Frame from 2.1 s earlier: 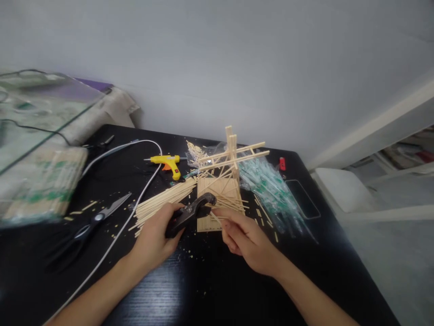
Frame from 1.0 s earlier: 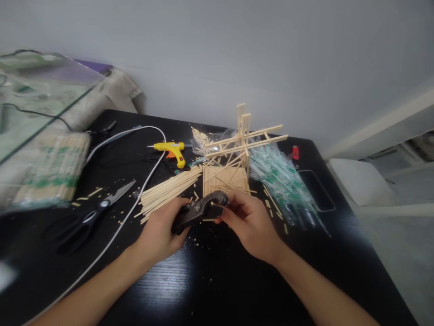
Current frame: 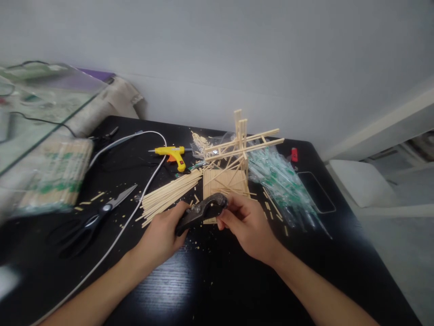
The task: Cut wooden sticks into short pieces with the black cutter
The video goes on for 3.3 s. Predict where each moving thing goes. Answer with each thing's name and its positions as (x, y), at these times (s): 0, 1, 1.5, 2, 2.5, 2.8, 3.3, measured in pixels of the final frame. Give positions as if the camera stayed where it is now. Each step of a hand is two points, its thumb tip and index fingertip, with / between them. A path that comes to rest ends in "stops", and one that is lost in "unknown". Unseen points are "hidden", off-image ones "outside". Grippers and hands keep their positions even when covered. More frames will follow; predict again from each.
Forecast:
black cutter: (201, 212) (200, 212) (199, 209) (198, 210) (199, 208) (191, 198) (180, 195)
left hand: (182, 223)/(190, 216) (185, 224)/(192, 220) (185, 220)/(192, 213) (183, 222)/(193, 209) (189, 218)/(191, 216) (197, 213)/(193, 219) (195, 210)/(196, 218)
right hand: (212, 208)/(220, 220) (215, 206)/(220, 228) (212, 208)/(218, 210) (213, 208)/(216, 220) (215, 204)/(216, 219) (218, 205)/(210, 199) (245, 196)/(249, 203)

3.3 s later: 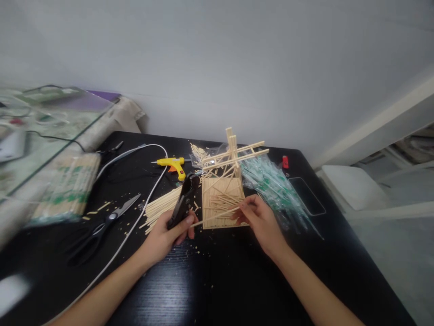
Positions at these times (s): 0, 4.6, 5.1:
black cutter: (182, 202) (158, 186) (156, 185)
long wooden stick: (214, 216) (196, 222) (194, 222)
left hand: (195, 215)/(196, 223) (182, 204)/(179, 206) (182, 202)/(180, 209)

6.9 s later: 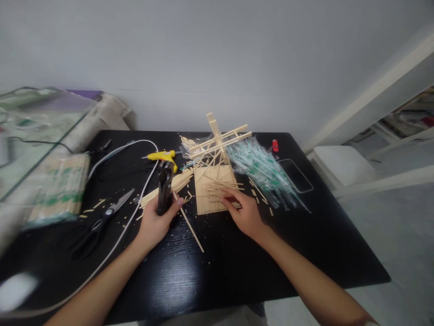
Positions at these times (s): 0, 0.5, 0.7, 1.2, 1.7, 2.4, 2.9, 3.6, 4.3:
black cutter: (165, 187) (165, 185) (166, 180) (224, 197) (219, 192) (211, 190) (185, 203) (199, 213) (198, 214)
long wooden stick: (189, 222) (191, 223) (196, 221) (215, 214) hidden hidden (211, 203) hidden hidden
left hand: (183, 199)/(176, 206) (183, 197)/(178, 204) (185, 193)/(180, 200) (203, 200)/(215, 190) (212, 201)/(218, 198) (218, 202)/(215, 203) (177, 214)/(179, 201) (173, 224)/(185, 205) (168, 225)/(177, 219)
right hand: (224, 199)/(220, 190) (213, 214)/(213, 210) (208, 222)/(207, 218) (211, 213)/(211, 209) (211, 212)/(210, 211) (209, 215)/(208, 215) stops

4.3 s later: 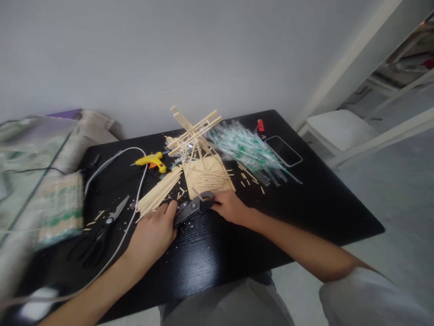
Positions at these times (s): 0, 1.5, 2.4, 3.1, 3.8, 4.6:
black cutter: (193, 207) (186, 208) (187, 212) (186, 213) (192, 217) (181, 205)
long wooden stick: hidden (201, 209) (200, 211) (199, 212) (202, 219) (205, 214)
left hand: (165, 223)/(173, 216) (181, 211)/(175, 214) (181, 215)/(178, 212) (179, 215)/(175, 218) (186, 218)/(177, 225) (178, 206)/(167, 219)
right hand: (204, 204)/(205, 207) (201, 206)/(201, 207) (197, 220)/(202, 218) (198, 225)/(201, 213) (199, 227)/(190, 207) (201, 220)/(194, 200)

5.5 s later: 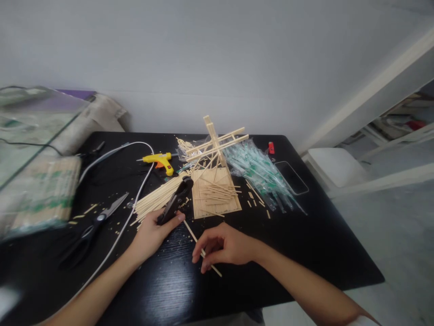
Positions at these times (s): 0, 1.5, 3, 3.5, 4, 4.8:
black cutter: (176, 200) (158, 190) (183, 215) (194, 221) stops
long wooden stick: (201, 247) (189, 215) (217, 239) stops
left hand: (186, 215)/(181, 221) (174, 203)/(161, 216) (184, 222)/(178, 232) (175, 227)/(182, 214) stops
right hand: (202, 271)/(195, 258) (224, 198)/(225, 200) (210, 223)/(215, 217) (211, 220)/(212, 219) (209, 223)/(215, 224) (209, 223)/(216, 223)

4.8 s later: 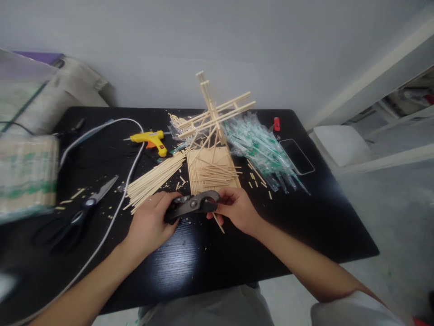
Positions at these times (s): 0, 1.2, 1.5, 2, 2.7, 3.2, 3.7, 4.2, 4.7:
black cutter: (193, 206) (192, 204) (192, 205) (192, 206) (183, 198) (161, 181) (163, 182) (206, 187) (211, 190)
long wooden stick: (218, 221) (218, 221) (218, 221) (218, 220) (198, 209) (180, 197) (187, 201) hidden hidden
left hand: (173, 212)/(181, 197) (174, 211)/(179, 198) (173, 212)/(178, 201) (174, 212)/(180, 202) (190, 208)/(184, 222) (177, 196)/(174, 198) (178, 197)/(177, 199) (198, 199)/(203, 195) (201, 200)/(207, 192)
right hand: (206, 207)/(214, 206) (205, 206)/(213, 205) (205, 206)/(214, 206) (205, 207)/(214, 206) (207, 201)/(216, 197) (209, 198)/(203, 196) (214, 195)/(203, 194) (204, 202)/(198, 200) (203, 200)/(201, 201)

